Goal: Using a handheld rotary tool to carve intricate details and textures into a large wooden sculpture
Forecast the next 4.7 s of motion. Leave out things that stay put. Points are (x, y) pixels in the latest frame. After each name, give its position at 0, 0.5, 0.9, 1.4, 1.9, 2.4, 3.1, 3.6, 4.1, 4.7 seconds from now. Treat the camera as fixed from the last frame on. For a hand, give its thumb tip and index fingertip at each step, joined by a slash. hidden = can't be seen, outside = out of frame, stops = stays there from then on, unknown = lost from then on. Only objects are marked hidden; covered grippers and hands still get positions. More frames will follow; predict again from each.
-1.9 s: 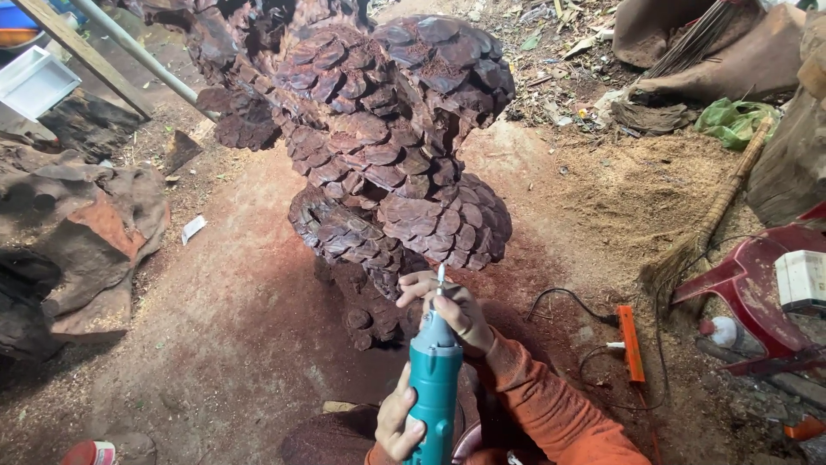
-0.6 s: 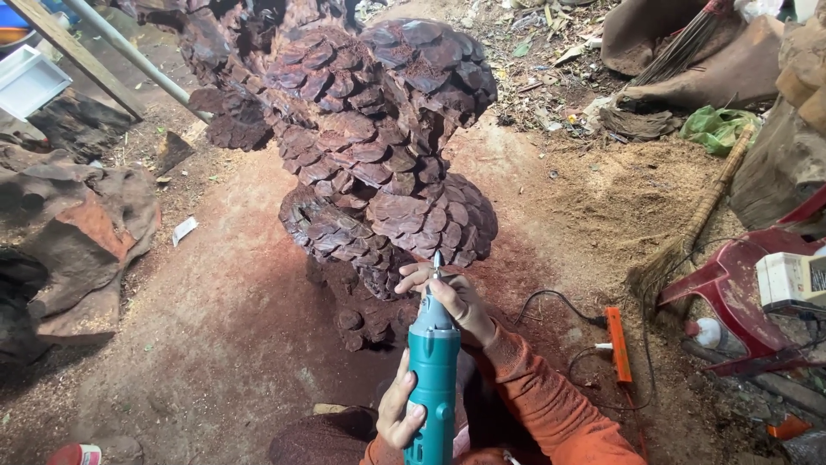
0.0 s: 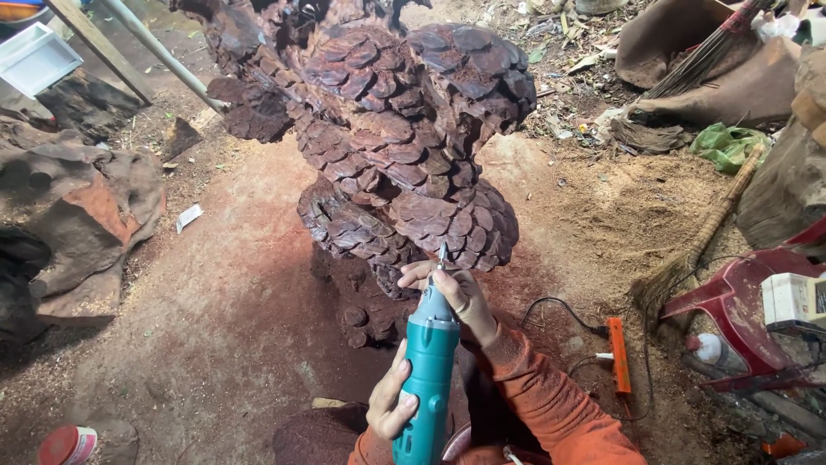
teal rotary carving tool: (429, 366) (321, 329) (321, 293) (320, 290) (315, 302) (328, 293) (327, 292) (336, 295) (355, 310) (376, 347)
left hand: (424, 407)/(415, 395) (319, 372)/(295, 322) (319, 316)/(303, 265) (319, 319)/(296, 265) (318, 335)/(291, 281) (321, 320)/(306, 264) (321, 319)/(298, 269) (330, 319)/(311, 272) (339, 346)/(323, 313) (384, 404)/(342, 383)
right hand: (436, 272)/(408, 286) (414, 247)/(369, 261) (427, 238)/(399, 250) (422, 233)/(395, 250) (412, 234)/(382, 251) (427, 235)/(388, 247) (420, 231)/(379, 244) (427, 245)/(383, 259) (428, 242)/(385, 262) (421, 259)/(382, 284)

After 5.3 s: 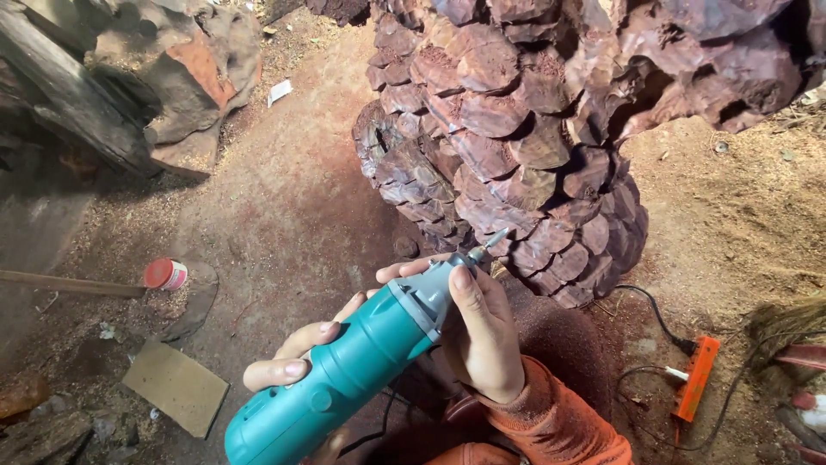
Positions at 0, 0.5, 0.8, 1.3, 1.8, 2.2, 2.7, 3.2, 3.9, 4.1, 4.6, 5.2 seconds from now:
teal rotary carving tool: (348, 367) (331, 352) (336, 341) (344, 363) (348, 376) (340, 372) (340, 358) (345, 352) (372, 358) (364, 360) (376, 312) (392, 281)
left hand: outside/(323, 451) outside (323, 398)/(299, 331) (339, 424)/(302, 381) (354, 434)/(315, 404) (340, 421)/(304, 392) (332, 397)/(312, 371) (342, 386)/(320, 362) (384, 399)/(344, 369) (377, 401)/(339, 371) (405, 353)/(352, 330) (437, 311)/(386, 288)
right hand: (456, 269)/(404, 278) (456, 264)/(398, 266) (472, 256)/(410, 256) (425, 261)/(379, 278) (383, 285)/(372, 312) (412, 262)/(380, 276) (416, 235)/(374, 251) (414, 235)/(375, 249) (421, 240)/(387, 253) (406, 249)/(377, 249) (399, 195)/(372, 199) (339, 175)/(354, 216)

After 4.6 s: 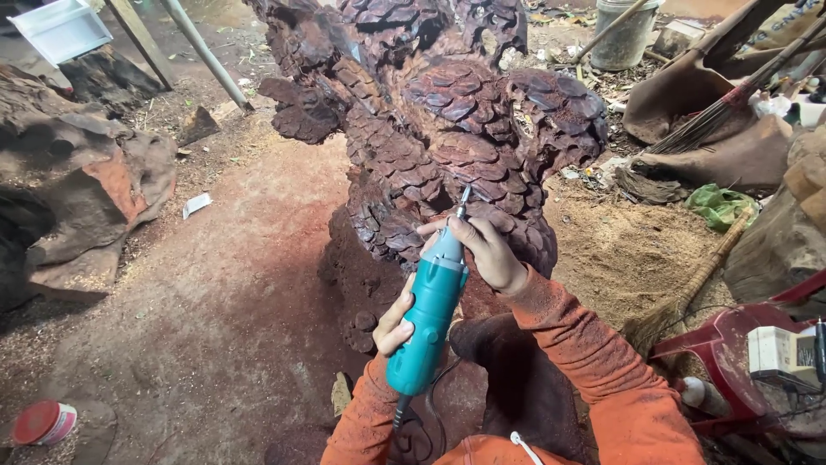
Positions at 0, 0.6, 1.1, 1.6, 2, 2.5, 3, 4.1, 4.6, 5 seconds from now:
teal rotary carving tool: (429, 310) (420, 299) (430, 305) (427, 304) (423, 300) (430, 310) (440, 324) (402, 443) (404, 458) (404, 459)
left hand: (443, 350)/(411, 330) (438, 338)/(398, 323) (441, 341)/(410, 322) (455, 346)/(412, 318) (451, 343)/(412, 320) (445, 347)/(411, 330) (448, 355)/(418, 343) outside/(389, 449) outside/(391, 459) outside/(392, 456)
right hand: (449, 219)/(417, 232) (418, 207)/(415, 239) (433, 214)/(422, 239) (436, 213)/(415, 233) (429, 210)/(411, 230) (450, 217)/(421, 236) (457, 232)/(438, 254) (404, 372)/(400, 391) (407, 381)/(410, 401) (407, 382)/(414, 400)

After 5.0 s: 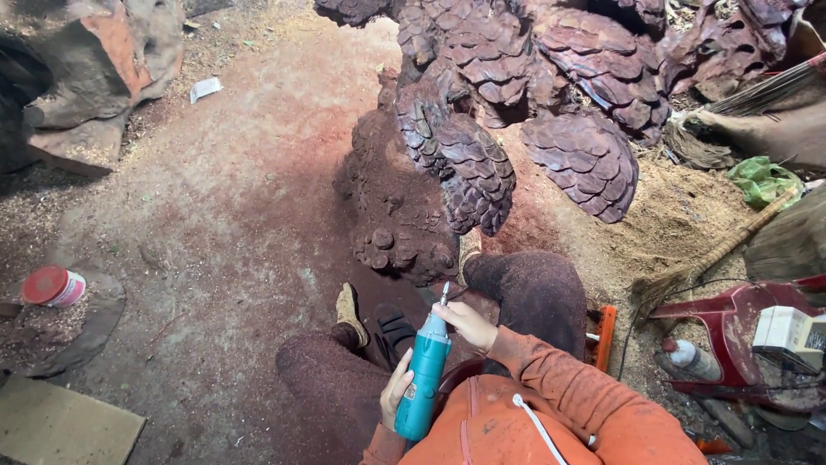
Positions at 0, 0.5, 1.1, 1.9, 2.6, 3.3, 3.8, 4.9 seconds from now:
teal rotary carving tool: (423, 376) (431, 349) (424, 263) (423, 263) (430, 271) (431, 277) (441, 274) (448, 279)
left hand: (434, 395)/(414, 372) (418, 357)/(421, 341) (423, 293)/(409, 247) (423, 288)/(410, 245) (427, 299)/(416, 255) (430, 305)/(415, 262) (442, 305)/(421, 262) (451, 308)/(428, 268)
right hand: (434, 305)/(437, 324) (434, 287)/(428, 303) (444, 206)/(428, 210) (438, 201)/(430, 221) (459, 214)/(437, 226) (455, 219)/(436, 231) (460, 215)/(439, 232) (462, 219)/(444, 236)

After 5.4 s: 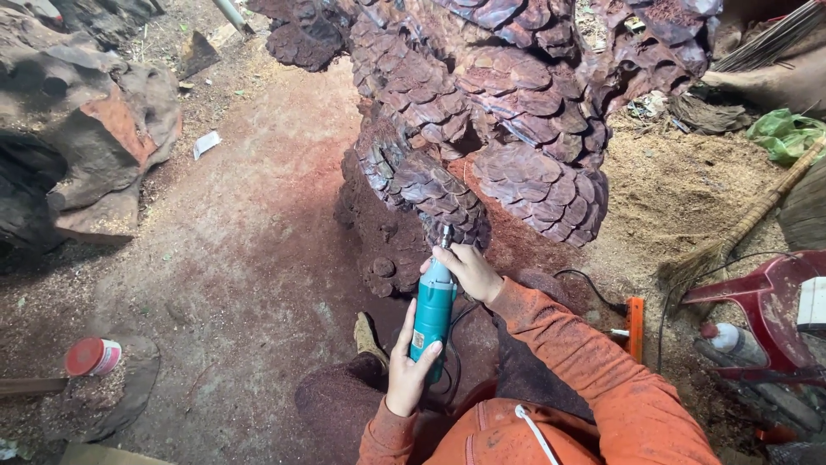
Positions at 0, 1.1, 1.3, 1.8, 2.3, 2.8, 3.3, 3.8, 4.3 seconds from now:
teal rotary carving tool: (432, 316) (440, 316) (447, 316) (462, 323) (470, 326) (468, 322) (452, 362) (463, 392) (458, 415)
left hand: (439, 343)/(414, 302) (446, 343)/(420, 301) (458, 344)/(423, 302) (477, 349)/(434, 308) (488, 355)/(440, 314) (483, 350)/(437, 310) (492, 426)/(422, 354) (484, 462)/(438, 381) outside/(448, 410)
right hand: (435, 250)/(424, 271) (450, 254)/(431, 269) (453, 248)/(431, 266) (453, 242)/(433, 270) (452, 245)/(433, 274) (449, 241)/(431, 271) (421, 289)/(419, 317) (428, 318)/(428, 347) (418, 343)/(420, 372)

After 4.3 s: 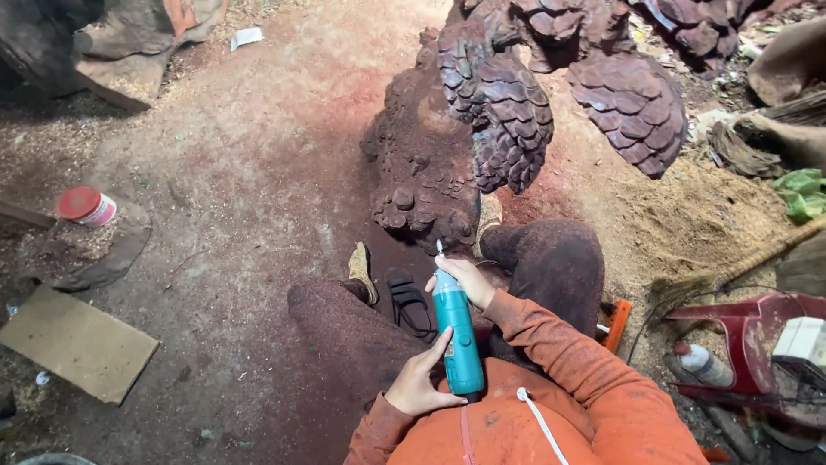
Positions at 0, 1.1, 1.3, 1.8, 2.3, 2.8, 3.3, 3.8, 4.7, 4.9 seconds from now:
teal rotary carving tool: (457, 333) (447, 341) (446, 337) (447, 322) (435, 309) (420, 219) (432, 176) (437, 179) (431, 197) (435, 205)
left hand: (467, 401)/(450, 326) (457, 402)/(439, 332) (456, 396)/(436, 326) (452, 377)/(440, 310) (439, 366)/(427, 306) (415, 248)/(414, 204) (427, 188)/(435, 151) (431, 195)/(436, 156) (429, 221)/(419, 183) (439, 227)/(423, 190)
right hand: (436, 259)/(428, 289) (427, 268)/(429, 281) (426, 265)/(429, 277) (432, 254)/(431, 275) (421, 243)/(415, 272) (453, 166)/(430, 180) (486, 144)/(460, 142) (484, 139)/(456, 143) (462, 148)/(443, 162) (458, 150)/(439, 166)

